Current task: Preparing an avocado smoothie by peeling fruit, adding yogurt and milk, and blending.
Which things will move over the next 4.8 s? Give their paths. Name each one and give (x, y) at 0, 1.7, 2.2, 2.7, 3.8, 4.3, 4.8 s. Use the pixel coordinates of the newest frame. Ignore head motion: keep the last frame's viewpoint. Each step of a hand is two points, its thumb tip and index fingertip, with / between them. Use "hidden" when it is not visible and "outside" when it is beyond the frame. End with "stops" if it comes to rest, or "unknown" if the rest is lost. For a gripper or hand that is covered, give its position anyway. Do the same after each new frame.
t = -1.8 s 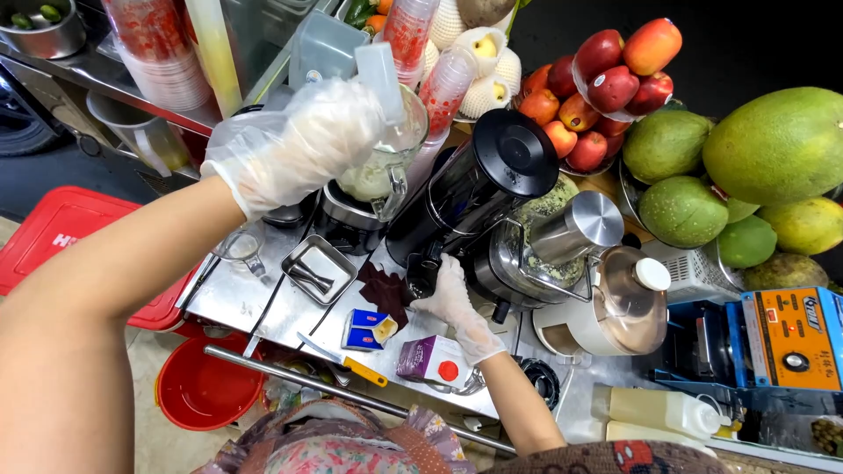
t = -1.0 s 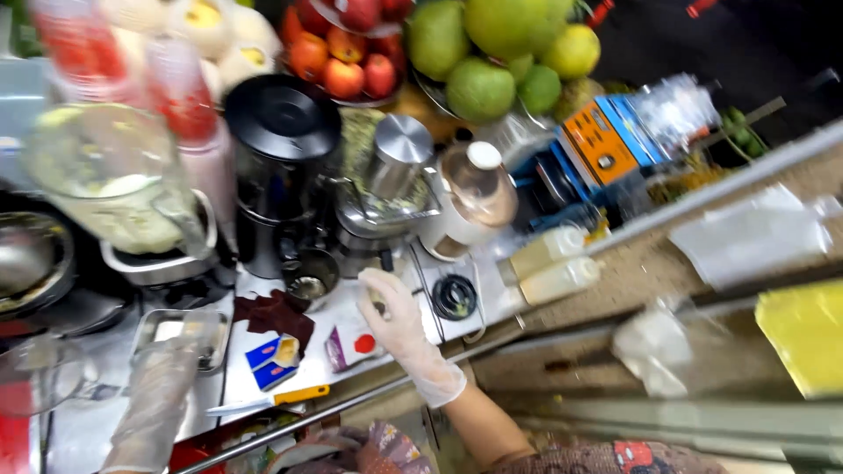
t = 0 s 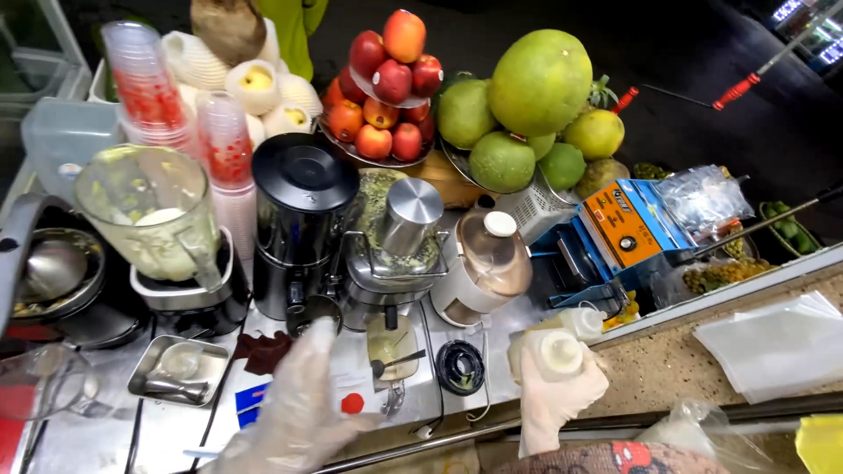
squeeze bottle of creamy condensed milk: (551, 358) hidden hidden (113, 468) stops
left hand: (374, 428)/(323, 330) outside outside outside outside outside outside
right hand: (531, 377)/(581, 371) outside outside outside outside outside outside

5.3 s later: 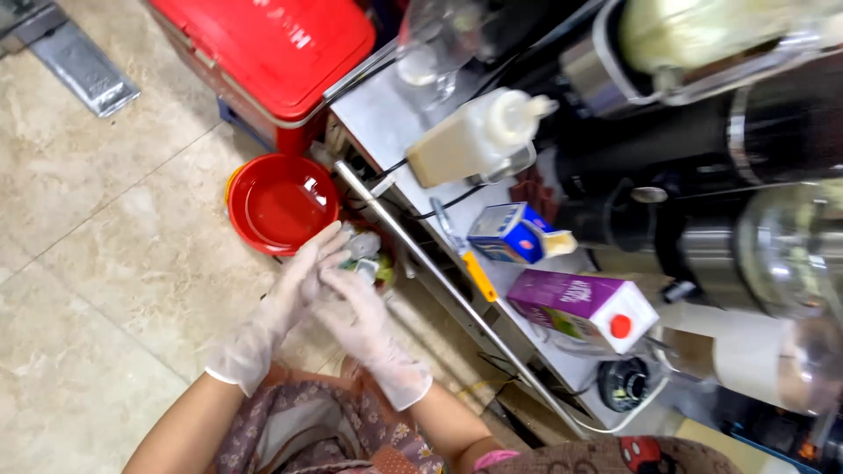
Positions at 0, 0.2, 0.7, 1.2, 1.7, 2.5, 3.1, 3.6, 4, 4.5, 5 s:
squeeze bottle of creamy condensed milk: (474, 138) (474, 138) (457, 140) (457, 162) (610, 69) outside outside outside outside outside outside
metal spoon: hidden hidden hidden hidden hidden outside (769, 21) (762, 20) (789, 15) (764, 19) (778, 13)
left hand: (308, 248)/(334, 227) (350, 248)/(377, 219) (402, 177)/(408, 94) (430, 204)/(462, 132) (591, 161)/(577, 22) outside outside outside outside outside outside
right hand: (321, 307)/(327, 280) (335, 315)/(337, 305) (494, 107)/(514, 93) (499, 170)/(498, 161) outside (807, 18)/(798, 10) (780, 84)/(774, 67) (772, 83)/(766, 67) (786, 79)/(793, 59) (760, 72)/(765, 55) (789, 77)/(782, 60)

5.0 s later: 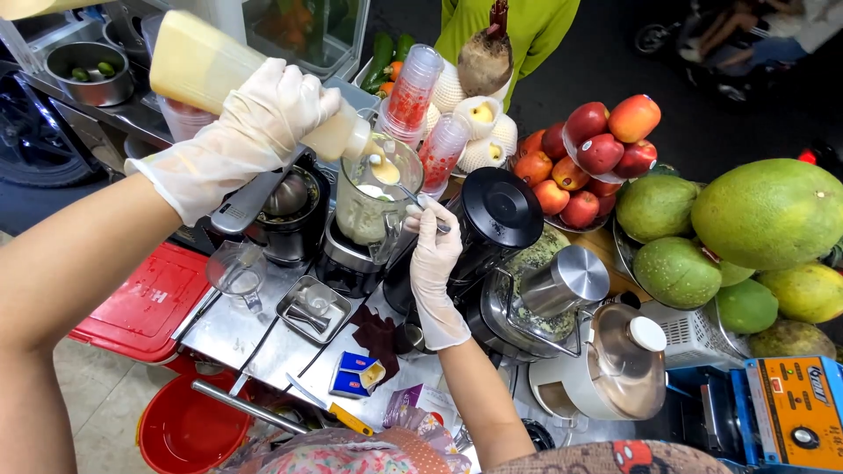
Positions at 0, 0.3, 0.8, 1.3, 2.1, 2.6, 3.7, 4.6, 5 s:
squeeze bottle of creamy condensed milk: (257, 90) (263, 82) (272, 84) (275, 133) (467, 319) outside outside stops
squeeze bottle of clear syrup: (662, 473) (662, 473) (662, 473) (662, 473) (662, 473) (662, 473) (744, 442) (326, 335) (286, 229)
left hand: (304, 115)/(314, 98) (306, 108)/(330, 85) (331, 112)/(336, 95) (310, 163)/(317, 107) (456, 369)/(483, 270) outside/(609, 426) (735, 473)/(735, 415) (326, 371)/(309, 300) (296, 269)/(264, 207)
right hand: (430, 214)/(427, 203) (414, 218)/(411, 204) (432, 214)/(429, 204) (413, 201)/(438, 173) (421, 367)/(486, 314) outside outside (320, 271)/(339, 265) (404, 189)/(405, 182)

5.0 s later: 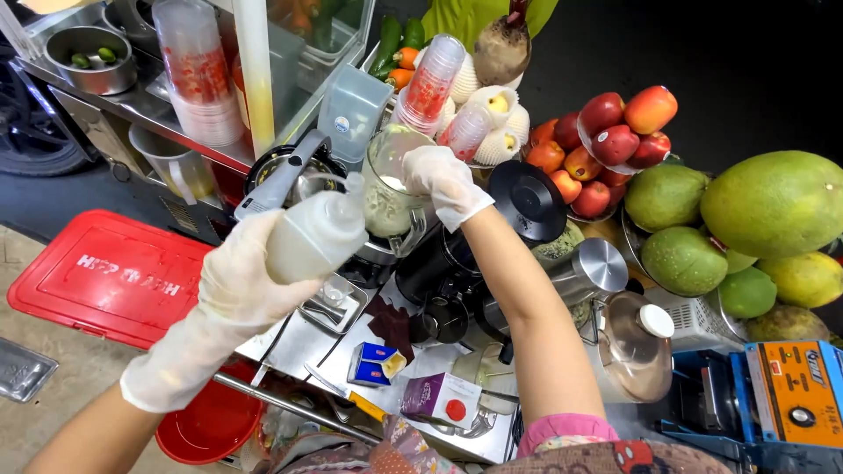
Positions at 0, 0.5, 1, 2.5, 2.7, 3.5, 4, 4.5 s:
squeeze bottle of clear syrup: (314, 237) (308, 141) (301, 121) (306, 134) (328, 141) (557, 370) (777, 416) (655, 422)
left hand: (320, 275)/(287, 213) (338, 171)/(333, 120) (343, 142)/(357, 111) (331, 166)/(356, 122) (347, 175)/(352, 122) (486, 379)/(507, 304) (577, 371)/(620, 304) (355, 367)/(345, 309)
right hand: (420, 189)/(419, 181) (436, 175)/(431, 167) (472, 201)/(460, 197) (474, 199)/(460, 196) (444, 196)/(461, 180) (488, 413)/(593, 279) (696, 391)/(820, 400) (682, 416)/(728, 444)

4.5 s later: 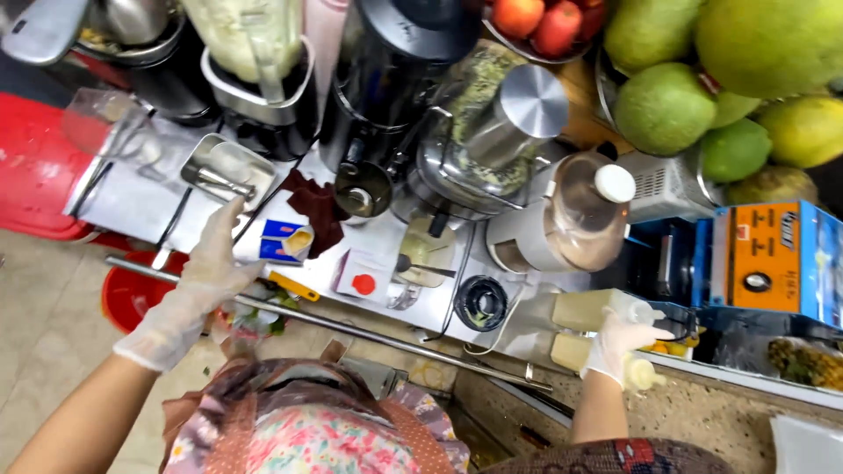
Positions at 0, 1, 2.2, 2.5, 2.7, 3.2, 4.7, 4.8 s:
small blue carton: (285, 242) (240, 227) (262, 234) (260, 235) (262, 234) (264, 238) (128, 150) (70, 94)
yellow-handled knife: (273, 276) (286, 288) (229, 246) (228, 258) (236, 262) (217, 278) (135, 189) (93, 145)
left hand: (262, 260)/(239, 195) (256, 256)/(246, 201) (271, 264)/(259, 212) (273, 263)/(259, 213) (269, 266)/(260, 215) (274, 265)/(264, 215) (174, 191)/(144, 116) (132, 145)/(89, 59)
right hand: (633, 302)/(675, 326) (306, 317)/(311, 297) (265, 261)/(258, 243) (256, 272)/(249, 250) (257, 277)/(255, 251) (251, 292)/(248, 265) (195, 234)/(165, 208) (167, 201)/(123, 164)

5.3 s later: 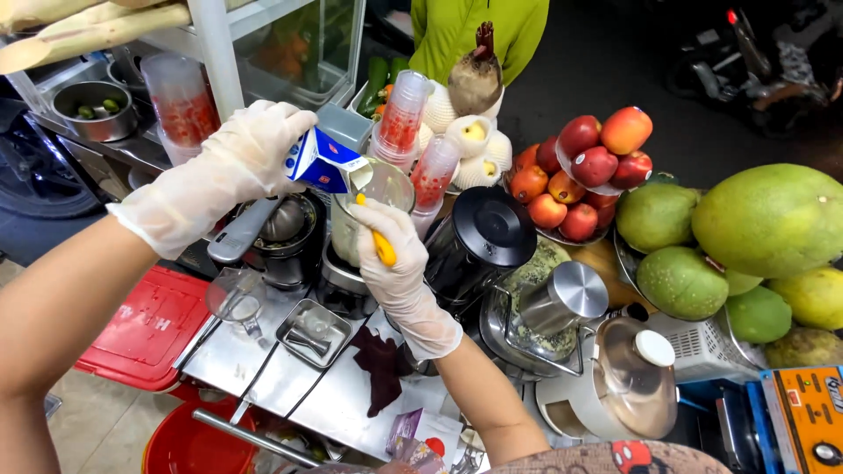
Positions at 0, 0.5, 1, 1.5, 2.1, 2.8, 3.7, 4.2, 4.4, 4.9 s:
small blue carton: (323, 161) (334, 163) (332, 162) (325, 154) (333, 160) (325, 153) (321, 157) (302, 141) (312, 148) (323, 157)
yellow-handled knife: (365, 208) (373, 193) (364, 215) (376, 213) (364, 214) (414, 237) (404, 241) (413, 236) (381, 215) (383, 191)
left hand: (303, 186)/(313, 122) (310, 185)/(333, 133) (299, 176)/(329, 135) (297, 171)/(330, 126) (306, 176)/(336, 135) (287, 168)/(330, 124) (290, 169)/(325, 126) (280, 173)/(294, 103) (289, 176)/(309, 110) (289, 184)/(332, 123)
right hand: (365, 224)/(360, 208) (374, 205)/(374, 193) (356, 239)/(357, 222) (380, 233)/(381, 222) (355, 241)/(357, 221) (421, 259)/(425, 247) (401, 263)/(404, 249) (421, 263)/(422, 250) (383, 252)/(379, 231) (379, 203)/(380, 177)

